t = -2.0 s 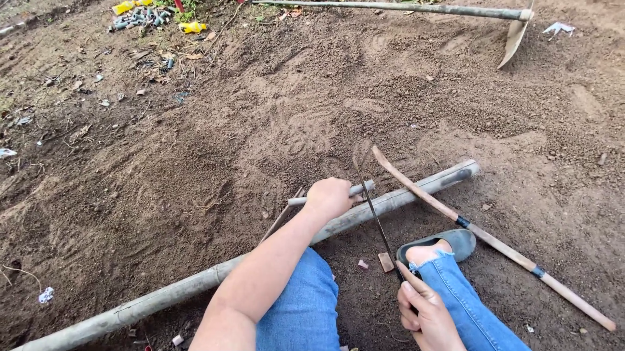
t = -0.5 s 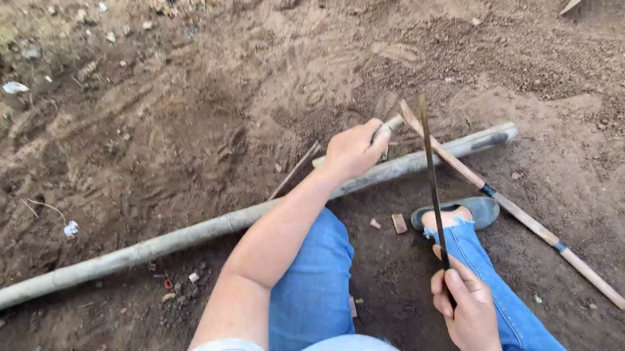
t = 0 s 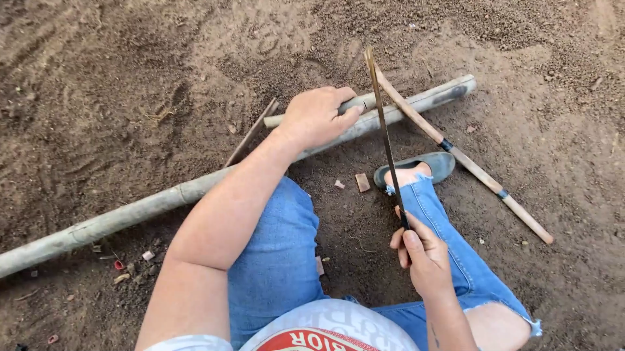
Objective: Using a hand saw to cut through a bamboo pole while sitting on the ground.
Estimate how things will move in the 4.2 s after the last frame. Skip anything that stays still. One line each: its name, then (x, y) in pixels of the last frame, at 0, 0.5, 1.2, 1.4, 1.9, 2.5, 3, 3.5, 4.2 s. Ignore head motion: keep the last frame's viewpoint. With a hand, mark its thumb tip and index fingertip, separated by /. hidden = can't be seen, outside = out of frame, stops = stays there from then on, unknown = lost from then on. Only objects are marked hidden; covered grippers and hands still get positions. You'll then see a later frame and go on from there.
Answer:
hand saw with black handle: (389, 151) (378, 150) (374, 154) (374, 147) (371, 148) (368, 152) (366, 161) (362, 160) (370, 142)
short thin bamboo piece: (324, 111) (319, 121) (318, 118) (324, 128) (321, 126) (312, 117) (303, 112) (298, 113) (325, 128)
left hand: (356, 107)/(343, 109) (354, 124)/(342, 124) (351, 127)/(332, 122) (347, 135)/(333, 139) (345, 132)/(335, 129) (334, 120)/(325, 121) (323, 119)/(317, 117) (320, 118)/(313, 115) (342, 140)/(337, 135)
right hand: (407, 232)/(399, 212) (401, 225)/(395, 207) (394, 227)/(390, 206) (393, 220)/(389, 200) (394, 221)/(389, 199) (392, 224)/(384, 204) (393, 231)/(384, 212) (390, 229)/(380, 212) (386, 207)/(381, 188)

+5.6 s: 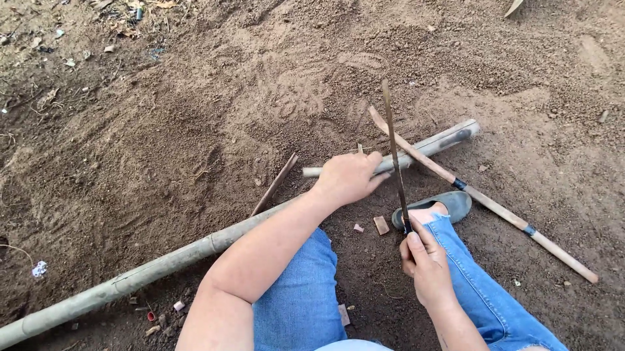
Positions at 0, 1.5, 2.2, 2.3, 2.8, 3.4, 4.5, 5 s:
hand saw with black handle: (396, 168) (389, 175) (374, 186) (378, 186) (388, 176) (380, 183) (382, 183) (376, 190)
short thin bamboo piece: (355, 168) (349, 173) (323, 152) (330, 164) (344, 163) (330, 152) (335, 165) (326, 154)
left hand: (386, 172)/(368, 165) (360, 181)/(357, 179) (336, 154)/(331, 157) (343, 169)/(336, 171) (359, 168)/(353, 169) (345, 162)/(342, 162) (357, 172)/(346, 171) (340, 158)/(335, 161)
right hand: (411, 236)/(405, 216) (409, 236)/(402, 224) (399, 250)/(391, 233) (402, 246)/(393, 229) (407, 234)/(399, 218) (401, 243)/(394, 225) (402, 236)/(393, 222) (400, 244)/(390, 229)

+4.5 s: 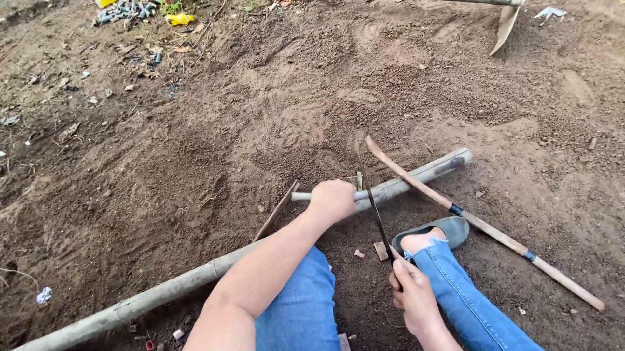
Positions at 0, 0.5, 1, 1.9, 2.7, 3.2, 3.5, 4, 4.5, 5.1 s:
hand saw with black handle: (376, 213) (371, 219) (376, 215) (370, 206) (376, 211) (388, 204) (388, 207) (390, 211) (393, 209) (399, 210)
short thin bamboo piece: (332, 196) (323, 186) (331, 191) (324, 186) (331, 195) (349, 193) (349, 196) (352, 202) (358, 210) (359, 202)
left hand: (352, 203)/(342, 201) (337, 189)/(332, 192) (346, 195)/(341, 196) (335, 193)/(333, 191) (342, 199)/(337, 201) (364, 201)/(357, 199) (362, 205)/(356, 202) (362, 211)/(357, 208) (380, 221)/(373, 211) (382, 208)/(375, 201)
right hand: (397, 264)/(388, 250) (395, 272)/(386, 258) (402, 267)/(393, 256) (399, 268)/(390, 255) (404, 274)/(396, 261) (409, 260)/(402, 273) (408, 266)/(402, 250) (407, 268)/(401, 251) (413, 268)/(414, 248) (416, 271)/(412, 253)

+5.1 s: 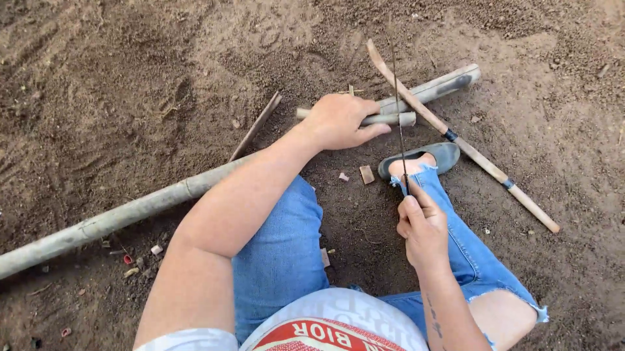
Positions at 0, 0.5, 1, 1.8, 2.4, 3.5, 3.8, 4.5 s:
hand saw with black handle: (400, 129) (413, 117) (398, 123) (385, 138) (381, 138) (375, 133) (373, 140) (370, 139)
short thin bamboo piece: (355, 117) (362, 123) (348, 114) (337, 111) (332, 107) (330, 105) (326, 100) (317, 94)
left hand: (383, 126)/(374, 117) (396, 131)/(384, 124) (380, 113)/(366, 115) (372, 109)/(356, 115) (366, 103)/(350, 112) (366, 103)/(348, 105) (361, 96)/(343, 100) (351, 86)/(332, 98)
right hand: (409, 198)/(406, 177) (419, 192)/(398, 184) (407, 199)/(384, 199) (399, 208)/(377, 211) (396, 209)/(376, 212) (389, 206)/(367, 208) stops

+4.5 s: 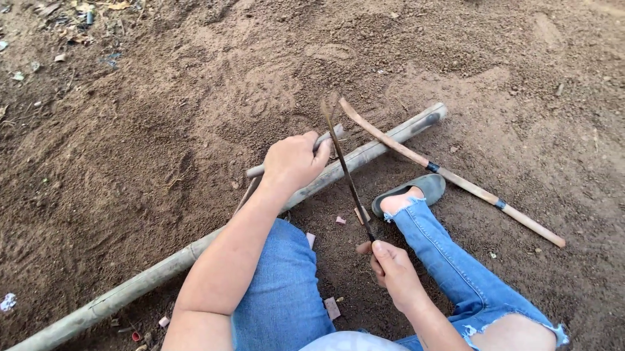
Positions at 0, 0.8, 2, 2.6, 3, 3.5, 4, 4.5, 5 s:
hand saw with black handle: (352, 183) (357, 181) (356, 180) (359, 181) (358, 181) (366, 179) (363, 177) (359, 179) (367, 182)
short thin bamboo piece: (296, 152) (309, 166) (305, 158) (308, 160) (305, 159) (318, 166) (316, 166) (309, 162) (317, 165)
left hand: (323, 142)/(310, 153) (342, 160)/(325, 169) (334, 153)/(320, 158) (337, 154)/(323, 159) (336, 155)/(322, 159) (349, 167)/(332, 172) (348, 164)/(330, 171) (339, 157)/(323, 160) (344, 157)/(332, 158)

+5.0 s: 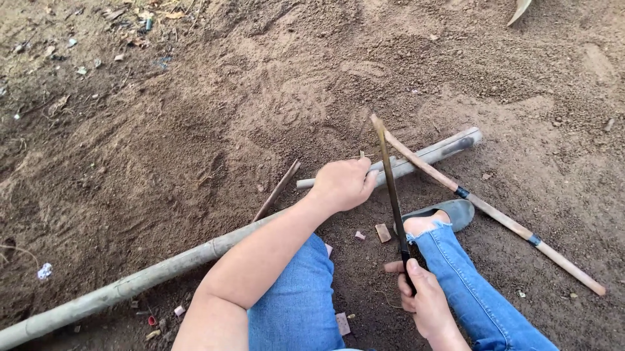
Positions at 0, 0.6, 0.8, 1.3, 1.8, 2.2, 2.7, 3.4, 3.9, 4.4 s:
hand saw with black handle: (394, 198) (405, 199) (404, 193) (394, 199) (390, 201) (392, 200) (391, 194) (409, 190) (397, 180) (392, 179)
left hand: (372, 172)/(360, 172) (371, 175)/(361, 177) (379, 181)/(367, 182) (370, 169)/(356, 170) (365, 168)/(353, 170) (368, 176)/(356, 174) (366, 168)/(354, 169) (371, 178)/(363, 166) (373, 178)/(358, 178) (374, 178)/(357, 182)
right hand: (413, 260)/(388, 268) (423, 256)/(399, 268) (419, 250)/(395, 260) (414, 261)/(389, 269) (413, 263)/(389, 274) (413, 260)/(388, 271) (415, 263)/(391, 274) (433, 271)/(420, 258) (419, 256)/(424, 225) (413, 251)/(416, 220)

